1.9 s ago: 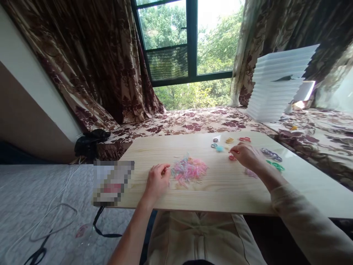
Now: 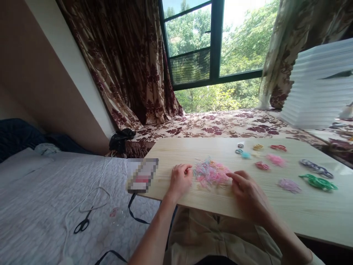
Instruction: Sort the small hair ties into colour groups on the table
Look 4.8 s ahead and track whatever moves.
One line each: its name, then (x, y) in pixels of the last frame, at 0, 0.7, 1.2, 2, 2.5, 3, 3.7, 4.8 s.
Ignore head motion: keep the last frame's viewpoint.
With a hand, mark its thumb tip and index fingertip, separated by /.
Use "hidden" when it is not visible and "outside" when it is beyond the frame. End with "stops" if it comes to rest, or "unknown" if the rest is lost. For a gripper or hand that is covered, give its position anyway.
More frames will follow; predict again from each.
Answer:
right hand: (233, 179)/(224, 175) (234, 183)/(222, 180) (238, 184)/(223, 178) (252, 192)/(235, 187) (245, 187)/(230, 184) (239, 183)/(228, 182) (234, 178)/(233, 184) (239, 188)/(230, 190)

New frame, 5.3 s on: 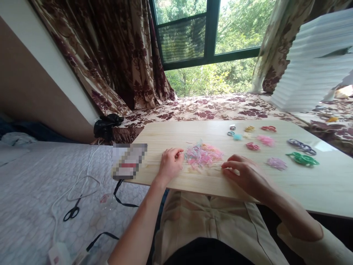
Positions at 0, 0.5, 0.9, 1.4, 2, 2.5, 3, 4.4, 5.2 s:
pale yellow small hair tie: (222, 169) (221, 169) (262, 129) (247, 133) hidden hidden hidden hidden hidden
right hand: (225, 167)/(221, 169) (224, 166)/(224, 174) (262, 133)/(265, 138) (246, 128)/(246, 130) (243, 164)/(237, 167) (223, 167)/(214, 167) (224, 169)/(214, 166) (225, 169)/(217, 168) (221, 171)/(221, 171)

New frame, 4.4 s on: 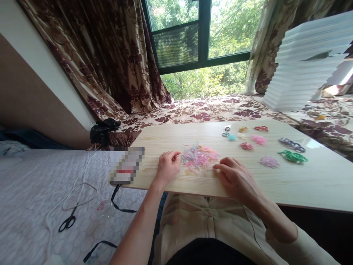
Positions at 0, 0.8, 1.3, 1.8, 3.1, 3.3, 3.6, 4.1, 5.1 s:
pale yellow small hair tie: (215, 170) (217, 173) (217, 171) (251, 129) hidden hidden hidden hidden hidden
lilac-pink small hair tie: hidden hidden hidden hidden hidden hidden hidden (208, 168) (217, 171)
right hand: (221, 169)/(213, 169) (218, 172)/(218, 172) (219, 169)/(218, 176) (247, 125)/(250, 124) (244, 130)/(248, 132) unknown

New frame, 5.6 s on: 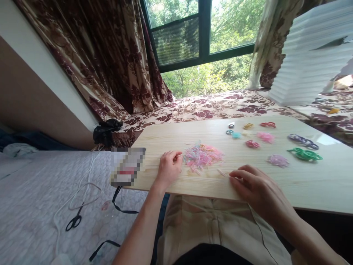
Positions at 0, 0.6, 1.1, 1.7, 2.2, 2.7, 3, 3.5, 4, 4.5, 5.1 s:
lilac-pink small hair tie: (223, 174) (222, 171) (234, 174) (284, 159) hidden hidden hidden hidden hidden hidden hidden
right hand: (232, 175)/(229, 177) (227, 170)/(224, 175) (238, 171)/(237, 179) (286, 158)/(284, 160) (239, 168)/(229, 166) (232, 163)/(223, 159) (233, 164)/(222, 160) (234, 163)/(221, 157) (230, 156)/(223, 153) (218, 151)/(214, 153) (219, 148)/(217, 152)

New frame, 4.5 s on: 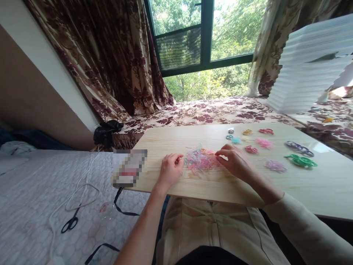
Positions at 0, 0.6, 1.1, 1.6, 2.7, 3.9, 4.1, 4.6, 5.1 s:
pink small hair tie: (215, 155) (217, 154) (220, 154) (240, 171) (262, 140) hidden hidden hidden hidden
right hand: (218, 155)/(215, 157) (219, 153)/(217, 156) (223, 155)/(221, 157) (241, 170)/(239, 175) (259, 139)/(261, 144) (246, 148)/(244, 152) (227, 175)/(223, 180) (221, 171)/(215, 172) (214, 164)/(209, 161)

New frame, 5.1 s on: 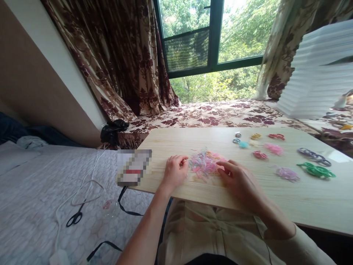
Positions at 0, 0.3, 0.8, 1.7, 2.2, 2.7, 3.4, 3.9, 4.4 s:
turquoise small hair tie: hidden hidden (216, 166) (222, 166) (219, 159) (238, 179) (240, 185) (252, 140) hidden
right hand: (220, 168)/(214, 165) (219, 167)/(214, 165) (220, 168)/(217, 169) (225, 166)/(223, 169) (225, 161)/(219, 162) (243, 179)/(238, 182) (245, 184)/(244, 190) (253, 137)/(256, 143) (255, 130)/(253, 136)

